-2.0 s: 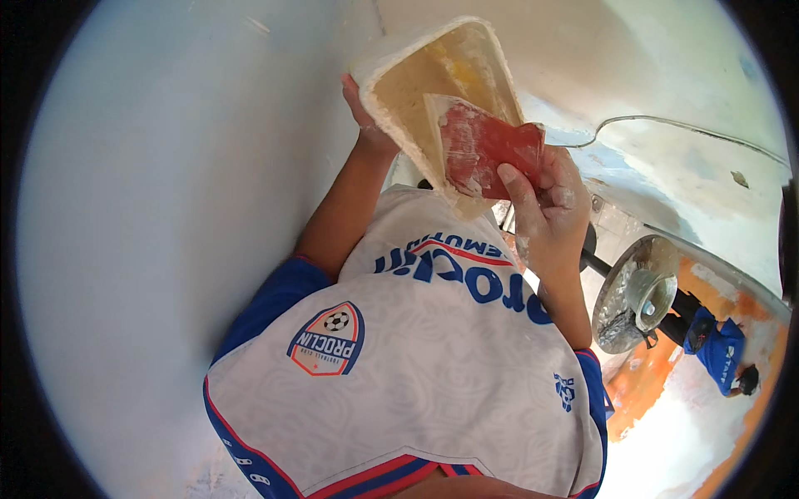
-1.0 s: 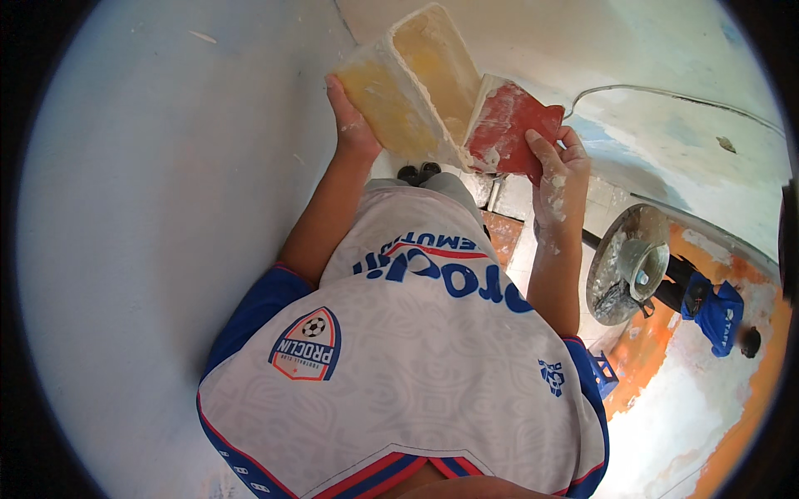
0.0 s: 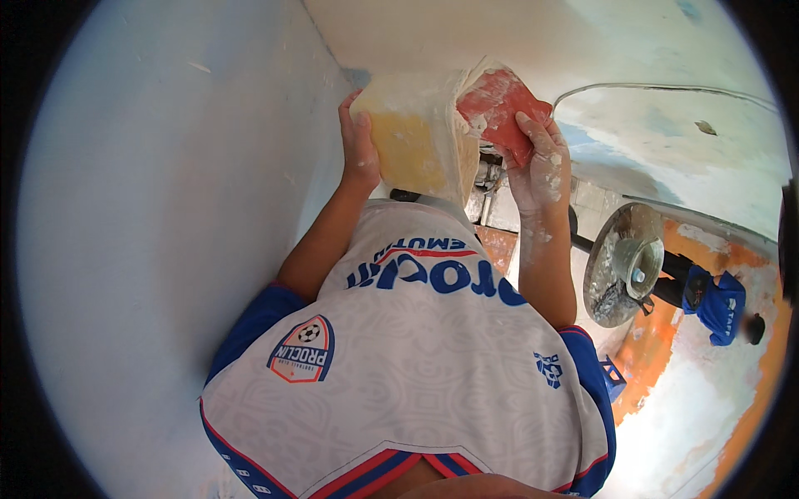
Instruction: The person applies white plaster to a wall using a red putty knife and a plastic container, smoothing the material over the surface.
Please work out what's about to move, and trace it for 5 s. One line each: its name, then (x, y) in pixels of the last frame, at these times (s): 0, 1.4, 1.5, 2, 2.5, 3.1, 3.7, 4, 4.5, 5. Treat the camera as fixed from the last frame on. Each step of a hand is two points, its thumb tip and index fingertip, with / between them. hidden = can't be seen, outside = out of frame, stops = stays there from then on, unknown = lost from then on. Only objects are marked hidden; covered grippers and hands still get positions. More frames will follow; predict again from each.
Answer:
plastic plaster container: (418, 135) (429, 104) (430, 101) (418, 95) (431, 97) (444, 100) (419, 95) (414, 91) (409, 92) (418, 77)
red putty knife: (502, 110) (566, 89) (559, 93) (514, 104) (620, 59) hidden hidden hidden hidden hidden
left hand: (360, 111)/(368, 94) (333, 92)/(397, 66) (331, 92)/(397, 65) (324, 90)/(385, 64) (336, 92)/(397, 63) (350, 87)/(408, 62) (330, 95)/(379, 66) (319, 94)/(368, 64) (318, 98)/(371, 64) (329, 87)/(375, 53)
right hand: (523, 116)/(523, 107) (572, 121)/(590, 97) (566, 120)/(583, 96) (551, 133)/(545, 112) (668, 89)/(671, 74) unknown

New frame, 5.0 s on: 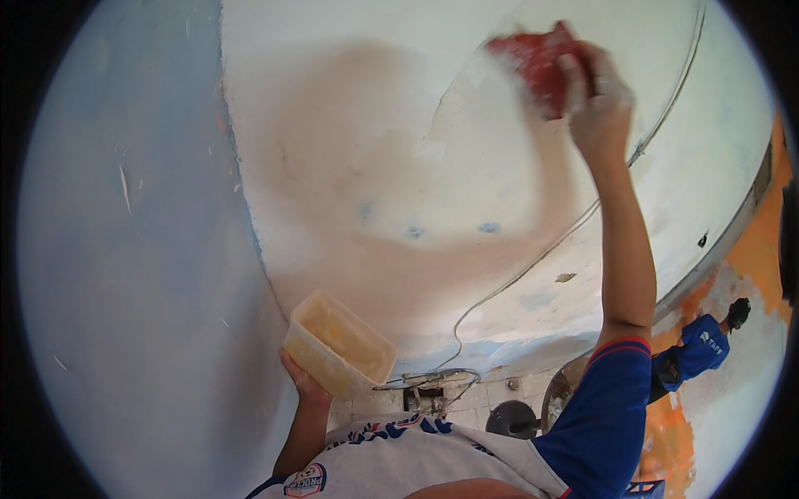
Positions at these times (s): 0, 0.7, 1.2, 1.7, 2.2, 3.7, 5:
plastic plaster container: (338, 346) (348, 347) (345, 351) (343, 356) (342, 364) (318, 372) (311, 370)
red putty knife: (541, 65) (540, 57) (570, 47) (503, 93) (511, 72) (536, 66) (514, 82)
left hand: (280, 352)/(308, 329) (289, 358)/(314, 331) (288, 363)/(313, 336) (286, 368)/(313, 341) (285, 372)/(312, 346) (262, 374)/(290, 351) (261, 375)/(288, 352)
right hand: (568, 59)/(570, 45) (566, 46)/(569, 35) (595, 30)/(600, 21) (527, 68)/(531, 54) (534, 56)/(537, 44) (567, 43)/(572, 37) (539, 60)/(545, 53)

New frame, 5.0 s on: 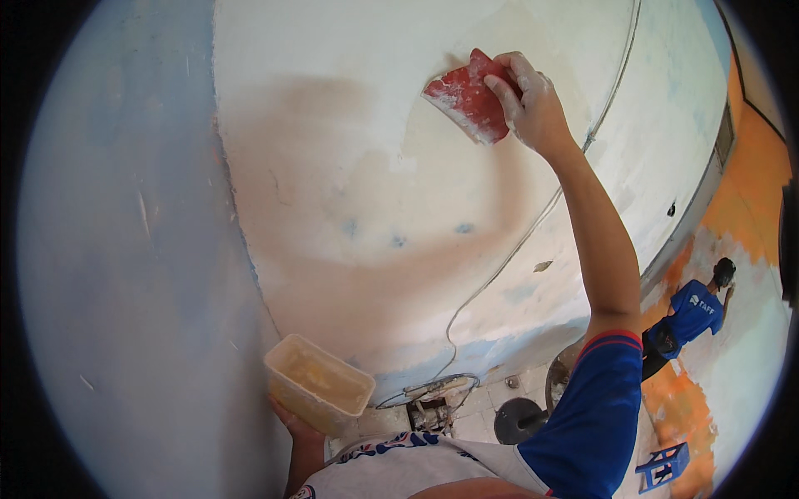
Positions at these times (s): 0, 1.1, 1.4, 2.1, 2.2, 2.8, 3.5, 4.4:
plastic plaster container: (317, 385) (328, 387) (329, 389) (334, 395) (334, 396) hidden hidden hidden
red putty knife: (472, 97) (552, 41) (428, 192) (486, 117) (443, 175) (478, 121) (431, 173) (474, 108)
right hand: (492, 76)/(496, 69) (573, 32)/(582, 31) (446, 187)/(439, 175) (504, 107)/(511, 92) (458, 168)/(457, 154) (495, 109)/(500, 91) (443, 164)/(438, 149) (487, 101)/(494, 89)

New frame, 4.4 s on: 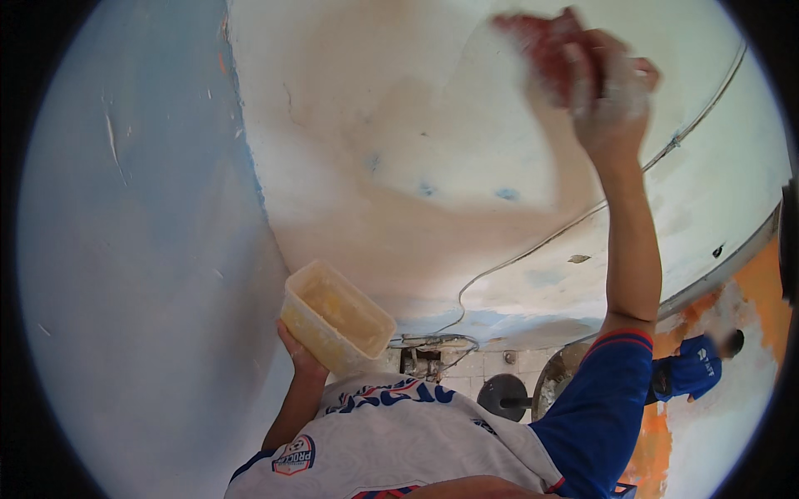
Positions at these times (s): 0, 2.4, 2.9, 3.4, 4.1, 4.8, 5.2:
plastic plaster container: hidden hidden (329, 330) (328, 330) (332, 330) (336, 330) (364, 332)
red putty knife: (549, 52) (493, 100) (463, 136) (502, 86) (485, 127) (517, 98) (582, 65)
right hand: (569, 50)/(580, 37) (533, 75)/(537, 61) (487, 120)/(487, 102) (529, 81)/(531, 68) (518, 116)/(526, 103) (543, 101)/(542, 84) (616, 63)/(626, 49)

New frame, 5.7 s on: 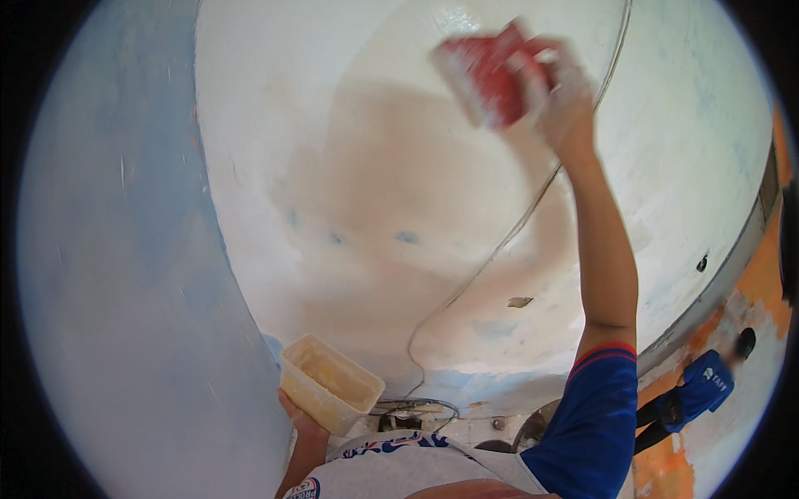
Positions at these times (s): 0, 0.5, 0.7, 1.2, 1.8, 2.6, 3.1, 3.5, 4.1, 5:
plastic plaster container: (327, 382) (346, 393) (353, 392) (358, 392) (345, 391) (327, 390) (309, 395) (290, 400) (323, 376) (426, 386)
red putty knife: (487, 77) (516, 100) (548, 82) (577, 67) (527, 72) (413, 97) (364, 133) (476, 89) (358, 402) (502, 401)
right hand: (516, 58)/(527, 47) (552, 78)/(561, 69) (564, 74)/(576, 65) (592, 59)/(597, 55) (551, 61)/(561, 52) (423, 88)/(423, 72) (385, 119)/(377, 99) (498, 98)/(526, 105) (386, 419)/(387, 427) (506, 428)/(501, 421)

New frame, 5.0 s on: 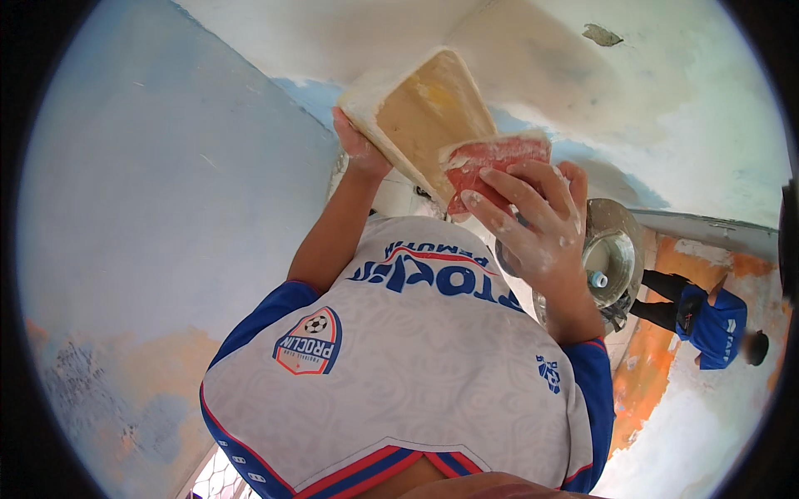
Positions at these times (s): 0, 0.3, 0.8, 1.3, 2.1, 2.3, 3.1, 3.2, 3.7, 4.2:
plastic plaster container: (418, 125) (458, 127) (536, 141) (508, 129) (441, 94) (385, 92) (304, 110) (298, 111) (303, 123) (309, 122)
red putty knife: (493, 168) (519, 161) (568, 163) (515, 147) (460, 86) (382, 100) (278, 131) (269, 113) (269, 133) (273, 138)
left hand: (326, 105)/(383, 71) (365, 91)/(433, 69) (468, 81)/(527, 89) (447, 75)/(511, 82) (393, 45)/(442, 37) (331, 47)/(385, 37) (251, 80)/(307, 66) (247, 83)/(305, 66) (251, 87)/(307, 73) (255, 89)/(312, 76)
right hand: (490, 214)/(479, 200) (541, 230)/(536, 220) (584, 209)/(572, 195) (530, 184)/(517, 171) (485, 120)/(473, 104) (403, 128)/(389, 118) (294, 141)/(283, 136) (289, 133)/(281, 127) (287, 146)/(279, 143) (284, 152)/(280, 146)

